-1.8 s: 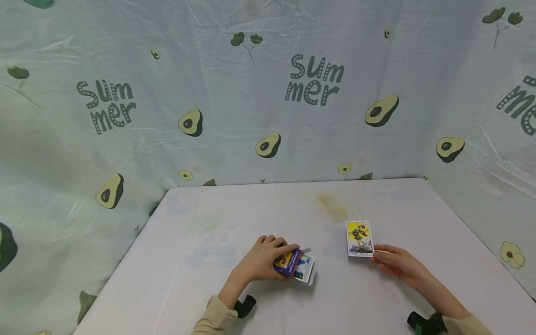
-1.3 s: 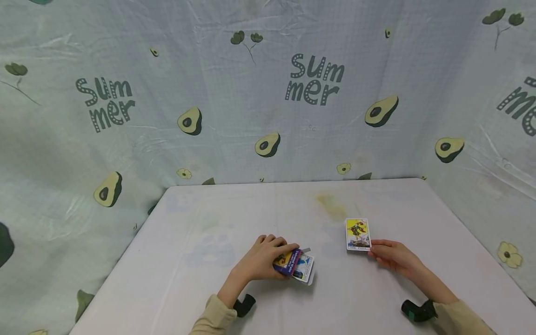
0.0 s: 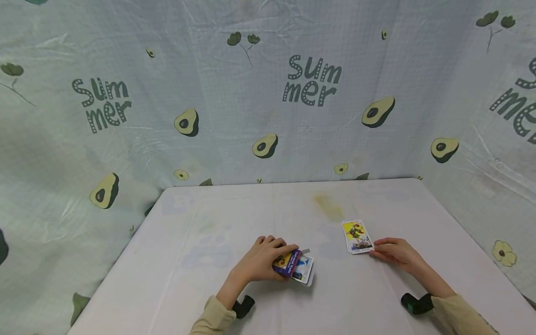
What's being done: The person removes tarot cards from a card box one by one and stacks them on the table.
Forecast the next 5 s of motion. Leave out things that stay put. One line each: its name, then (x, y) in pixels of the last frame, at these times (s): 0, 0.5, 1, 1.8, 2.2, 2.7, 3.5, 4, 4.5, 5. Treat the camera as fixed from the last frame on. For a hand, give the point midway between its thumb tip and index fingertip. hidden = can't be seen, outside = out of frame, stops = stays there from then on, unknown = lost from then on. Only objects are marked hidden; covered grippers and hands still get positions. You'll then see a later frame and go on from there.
purple tarot card box: (286, 263) (285, 263) (286, 264) (288, 262) (292, 264) (294, 265) (301, 273) (300, 272) (299, 268) (299, 263)
blue High Priestess tarot card: (302, 269) (302, 268) (303, 270) (305, 267) (310, 271) (311, 272) (318, 280) (319, 279) (324, 273) (326, 273)
left hand: (291, 264) (291, 264) (291, 264) (293, 263) (297, 265) (299, 266) (306, 274) (304, 272) unknown
right hand: (369, 247) (370, 247) (364, 245) (337, 255) (326, 261) (318, 266) (319, 272) (322, 268) (333, 265) (338, 265)

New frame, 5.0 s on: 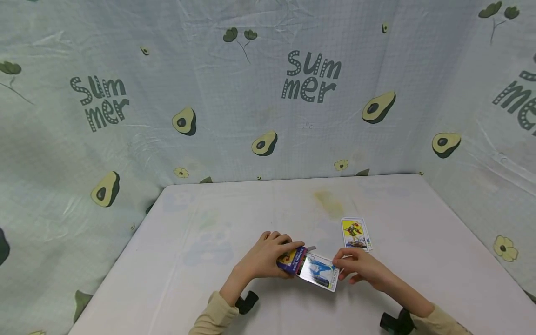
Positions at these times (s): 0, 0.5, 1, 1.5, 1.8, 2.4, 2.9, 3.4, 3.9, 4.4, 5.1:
blue High Priestess tarot card: (317, 271) (319, 274) (328, 270) (338, 254) (348, 243) (352, 234) (356, 231) (358, 234) (358, 235) stops
right hand: (330, 263) (333, 267) (342, 267) (349, 264) (357, 255) (363, 242) (364, 239) (366, 241) (367, 245) stops

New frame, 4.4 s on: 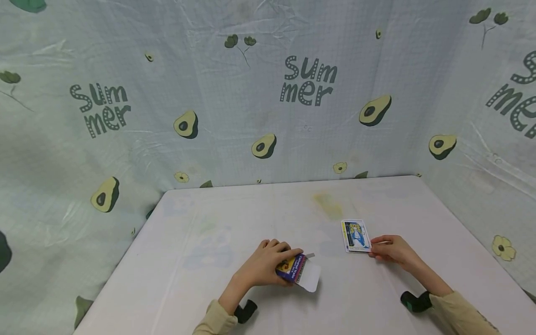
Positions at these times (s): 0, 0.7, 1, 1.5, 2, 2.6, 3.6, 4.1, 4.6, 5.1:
right hand: (367, 246) (367, 245) (358, 245) (346, 246) (334, 247) (320, 254) (308, 261) stops

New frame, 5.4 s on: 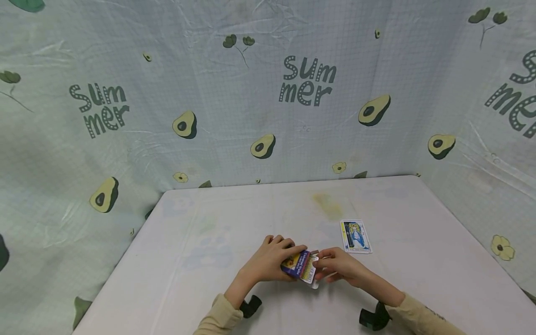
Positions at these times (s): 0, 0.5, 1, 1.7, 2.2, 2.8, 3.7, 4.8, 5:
yellow and red Empress tarot card: (309, 273) (310, 271) (311, 271) (315, 272) (315, 272) (318, 271) (329, 267) (343, 250) (346, 248)
right hand: (308, 263) (311, 261) (315, 263) (323, 265) (328, 265) (334, 262) (344, 257) (359, 247) (361, 246)

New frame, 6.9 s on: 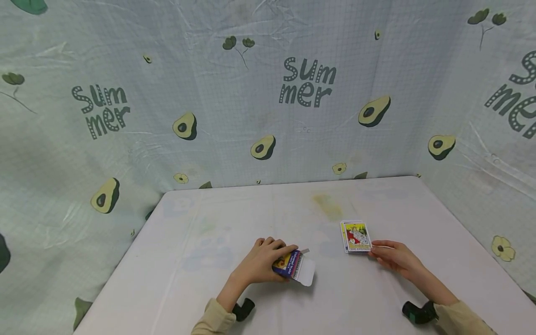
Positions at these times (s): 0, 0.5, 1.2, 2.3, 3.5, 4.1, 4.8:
purple tarot card box: (286, 263) (288, 263) (287, 263) (289, 263) hidden (296, 262) (298, 263)
right hand: (367, 246) (369, 248) (370, 247) (349, 249) (320, 263) (314, 263) (311, 261)

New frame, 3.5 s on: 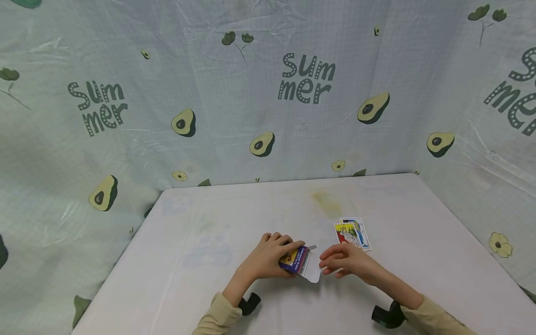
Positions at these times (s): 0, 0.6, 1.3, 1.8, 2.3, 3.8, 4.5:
right hand: (319, 260) (313, 261) (310, 258) (308, 256) (309, 258) (322, 259) (330, 258)

